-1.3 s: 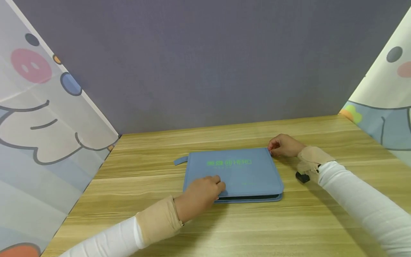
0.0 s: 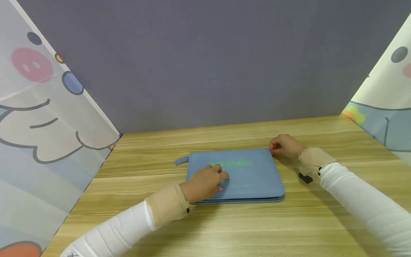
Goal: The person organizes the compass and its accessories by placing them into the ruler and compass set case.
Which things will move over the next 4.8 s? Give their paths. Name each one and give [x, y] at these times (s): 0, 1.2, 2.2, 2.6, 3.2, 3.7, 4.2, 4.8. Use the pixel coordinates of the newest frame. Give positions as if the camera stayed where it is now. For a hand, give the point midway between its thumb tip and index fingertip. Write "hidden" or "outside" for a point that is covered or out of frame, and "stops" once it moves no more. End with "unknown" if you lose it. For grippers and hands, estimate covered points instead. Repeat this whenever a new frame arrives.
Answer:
left hand: [225, 188] [225, 189] [224, 190] [224, 189] [224, 190] [224, 190] [224, 190] [216, 175]
right hand: [275, 155] [279, 161] [283, 171] [291, 184] [294, 206] [280, 206] [257, 208] [247, 211]

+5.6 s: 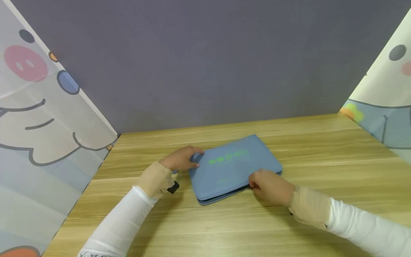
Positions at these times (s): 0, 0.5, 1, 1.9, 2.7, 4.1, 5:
left hand: [201, 162] [199, 173] [211, 192] [228, 183] stops
right hand: [258, 193] [263, 175] [262, 159] [264, 158] [275, 175] [261, 211] [229, 212]

